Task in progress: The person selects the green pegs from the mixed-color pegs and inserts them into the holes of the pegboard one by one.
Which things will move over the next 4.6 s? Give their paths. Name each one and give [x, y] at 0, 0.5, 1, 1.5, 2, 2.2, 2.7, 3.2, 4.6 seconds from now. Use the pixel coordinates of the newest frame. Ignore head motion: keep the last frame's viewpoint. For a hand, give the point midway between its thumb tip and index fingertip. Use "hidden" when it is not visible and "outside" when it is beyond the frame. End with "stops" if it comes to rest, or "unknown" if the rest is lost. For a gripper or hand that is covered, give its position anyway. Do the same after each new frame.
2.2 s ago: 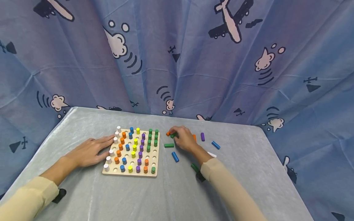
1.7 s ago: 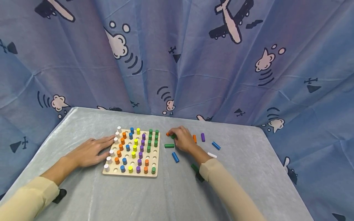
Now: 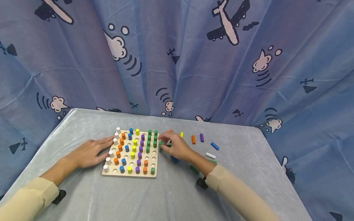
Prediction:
green cylindrical peg: [161, 143] [157, 147] [155, 149] stops
green cylindrical peg: [168, 146] [168, 146] [168, 146] [168, 146] [168, 146] [168, 146] [168, 146] [168, 145] [156, 144]
right hand: [166, 142] [162, 146] [160, 147] [160, 147] [168, 141] [172, 140] [170, 145] [169, 145] [161, 141]

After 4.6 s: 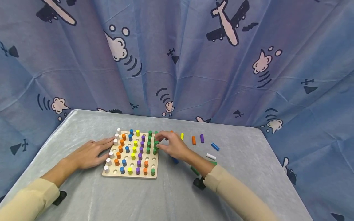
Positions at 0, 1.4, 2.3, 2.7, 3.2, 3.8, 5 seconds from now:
green cylindrical peg: [157, 145] [146, 155] stops
green cylindrical peg: [195, 171] [195, 171] [195, 171] [195, 171] [195, 171] [195, 171] [194, 162]
right hand: [161, 142] [151, 152] [152, 154] [154, 154] [156, 153] [185, 150] [195, 165]

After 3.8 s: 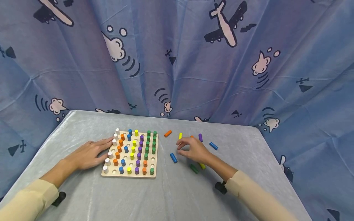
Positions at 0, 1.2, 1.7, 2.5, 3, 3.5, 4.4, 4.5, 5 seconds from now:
green cylindrical peg: [194, 169] [193, 161] [184, 158] [162, 149] [153, 155] stops
right hand: [183, 149] [193, 164] [188, 157] [168, 147] [159, 153] [159, 154] [185, 146] [191, 146] [209, 154]

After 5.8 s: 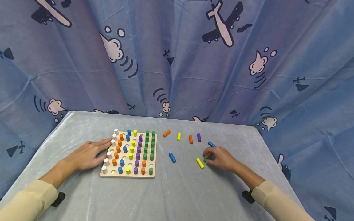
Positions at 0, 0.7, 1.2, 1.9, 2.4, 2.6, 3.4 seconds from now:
green cylindrical peg: [207, 160] [202, 154] [195, 151] [175, 152] [161, 155] [157, 157] [152, 162]
right hand: [210, 159] [206, 154] [198, 151] [180, 150] [166, 153] [162, 155] [157, 160]

